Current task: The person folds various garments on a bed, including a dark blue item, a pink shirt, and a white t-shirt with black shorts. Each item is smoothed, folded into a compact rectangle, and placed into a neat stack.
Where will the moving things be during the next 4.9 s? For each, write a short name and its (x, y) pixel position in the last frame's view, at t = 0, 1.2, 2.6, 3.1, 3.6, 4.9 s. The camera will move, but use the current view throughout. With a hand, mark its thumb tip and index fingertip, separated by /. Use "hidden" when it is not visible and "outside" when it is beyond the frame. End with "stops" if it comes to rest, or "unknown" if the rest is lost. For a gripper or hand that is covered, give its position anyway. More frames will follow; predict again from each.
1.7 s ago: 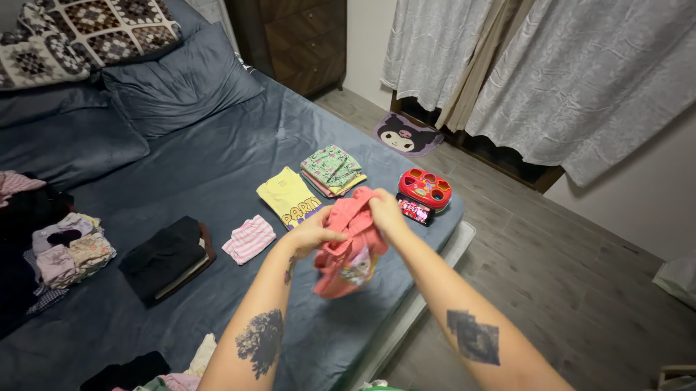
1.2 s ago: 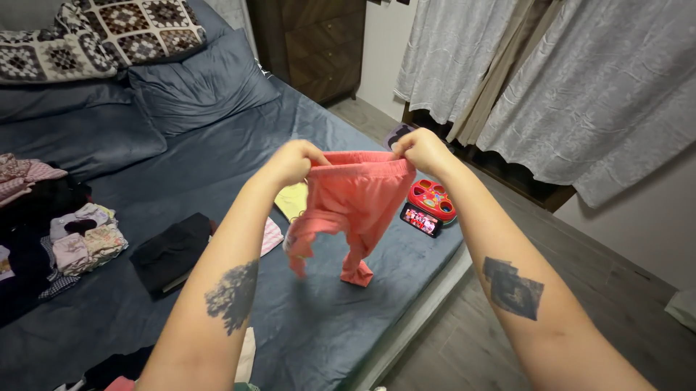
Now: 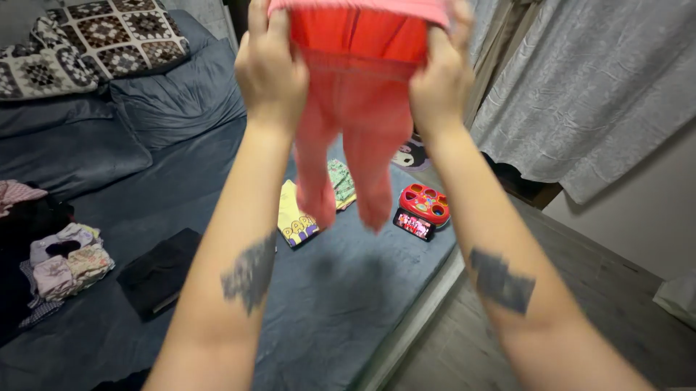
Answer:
coral pink pants: (350, 109) (352, 157) (332, 166) (336, 177) (334, 191) (326, 194)
left hand: (285, 51)/(281, 30) (315, 93)/(304, 87) (333, 104)/(351, 84) (305, 89)/(355, 85) (307, 98)/(356, 96) (250, 113)/(298, 106)
right hand: (433, 62)/(426, 34) (412, 97)/(414, 91) (355, 134)/(348, 127) (368, 182)/(361, 189) (365, 206)/(347, 218) (369, 191)/(368, 182)

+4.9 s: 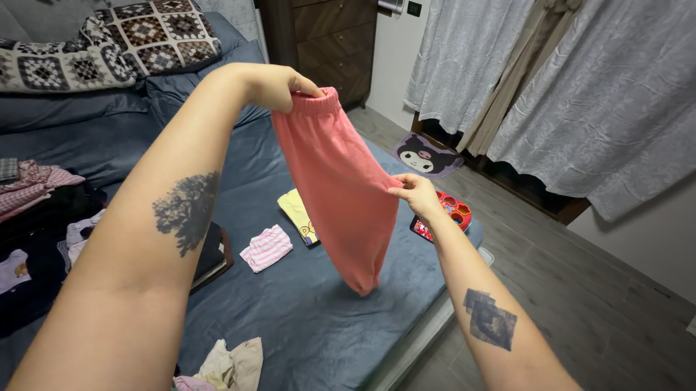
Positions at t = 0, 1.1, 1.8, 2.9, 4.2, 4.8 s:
coral pink pants: (346, 190) (376, 227) (359, 179) (366, 186) (327, 257) (352, 288)
left hand: (277, 106)/(324, 101) (342, 191)/(358, 185) (324, 126)/(325, 116) (331, 132)/(331, 128) (288, 224)/(292, 218) (322, 254)/(325, 251)
right hand: (389, 190)/(389, 180) (423, 164)/(411, 161) (397, 130)/(404, 109) (409, 135)/(406, 130) (347, 254)/(351, 249) (407, 287)/(406, 283)

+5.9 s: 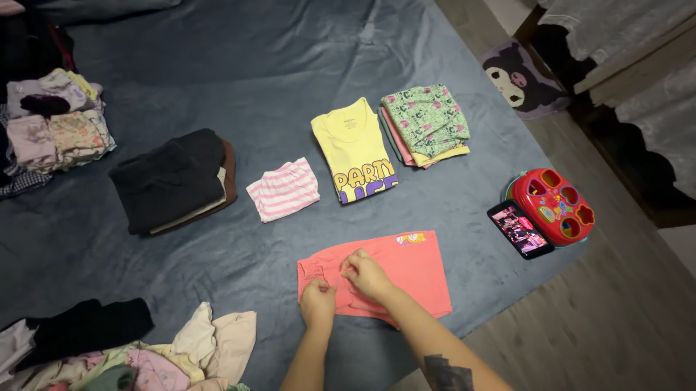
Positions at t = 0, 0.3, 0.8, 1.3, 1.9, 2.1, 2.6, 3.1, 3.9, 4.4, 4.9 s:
coral pink pants: (383, 276) (384, 275) (377, 276) (381, 277) (340, 284) (332, 281) (336, 277) (377, 258) (483, 220) (462, 117) (437, 104)
left hand: (335, 289)/(327, 290) (335, 278)/(322, 275) (329, 276)/(324, 268) (353, 278)/(354, 268) (322, 289)/(321, 257) (309, 285)/(307, 256) (334, 289)/(321, 264) (359, 267)/(351, 233) (439, 213)/(436, 195) (434, 141)/(417, 118) (404, 120)/(385, 102)
right hand: (345, 274)/(345, 272) (346, 260)/(347, 251) (439, 266)/(445, 271) (428, 286)/(433, 271) (345, 294)/(347, 268) (346, 288)/(350, 262) (350, 287)/(371, 262) (364, 301)/(358, 279) (513, 219)/(492, 188) (479, 114)/(475, 94) (456, 88)/(465, 70)

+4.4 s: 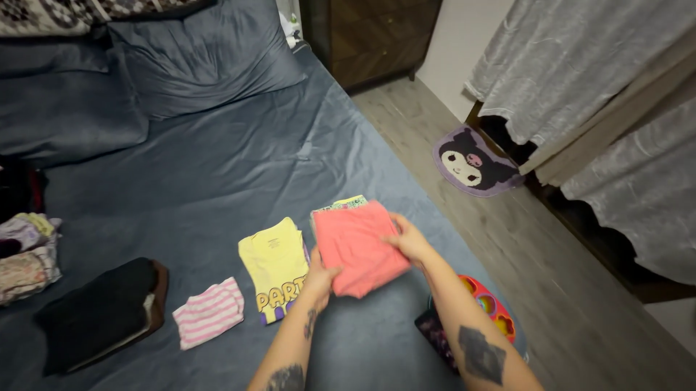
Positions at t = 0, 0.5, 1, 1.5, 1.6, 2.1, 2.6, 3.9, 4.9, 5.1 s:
coral pink pants: (360, 247) (351, 224) (352, 232) stops
left hand: (341, 268)/(328, 243) (326, 238)/(308, 221) (355, 235)/(342, 220) (340, 279)/(325, 238) (323, 295)/(308, 253) (250, 317)/(242, 291) (287, 252)/(289, 234) outside unknown
right hand: (381, 239)/(381, 216) (375, 202)/(381, 185) (356, 224)/(356, 210) (363, 229)/(377, 208) (350, 246)/(363, 223) (277, 312)/(298, 281) (268, 288)/(287, 256) outside outside unknown

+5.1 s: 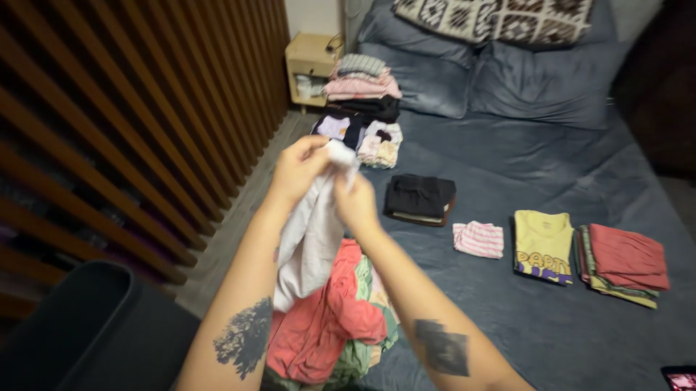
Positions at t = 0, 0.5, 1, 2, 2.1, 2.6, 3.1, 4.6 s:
white shirt with black sleeves: (311, 230) (529, 206) (587, 315) (617, 380) (617, 383) outside outside outside
left hand: (331, 159)/(326, 141) (454, 183)/(448, 179) (514, 255)/(511, 243) (648, 312)/(642, 305) (669, 346)/(652, 318) (647, 332)/(651, 318) (637, 334)/(647, 318) (627, 375)/(661, 378)
right hand: (336, 179)/(338, 177) outside outside (682, 348)/(682, 336) outside (682, 369)/(682, 356) (677, 373)/(678, 359) (676, 371)/(678, 364)

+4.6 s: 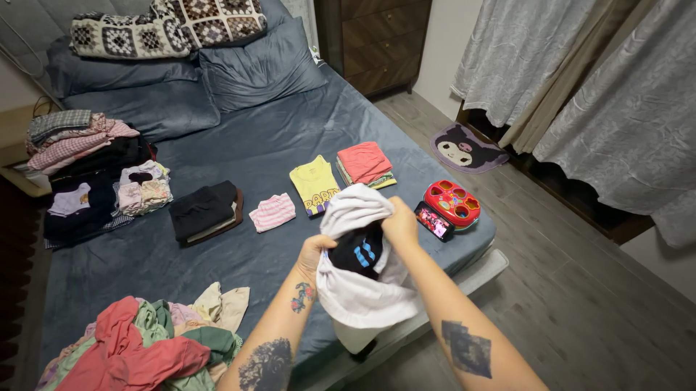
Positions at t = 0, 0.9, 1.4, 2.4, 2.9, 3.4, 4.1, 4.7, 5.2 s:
white shirt with black sleeves: (363, 266) (361, 262) (324, 253) (294, 213) (300, 189) (335, 200) (317, 227) (344, 226) (316, 249)
left hand: (334, 238)/(357, 224) (348, 235)/(354, 225) (304, 222)/(303, 225) (296, 173)/(312, 179) (264, 164)/(270, 161) (270, 167)/(276, 163) (305, 194)/(297, 165) (304, 193)/(314, 184) (312, 204)/(320, 179)
right hand: (383, 212)/(384, 206) (369, 216)/(372, 218) (323, 231)/(327, 218) (315, 187)/(314, 192) (408, 135)/(401, 144) (463, 157)/(461, 162) (327, 170)/(330, 167) (398, 198)/(410, 185) (335, 212)/(344, 208)

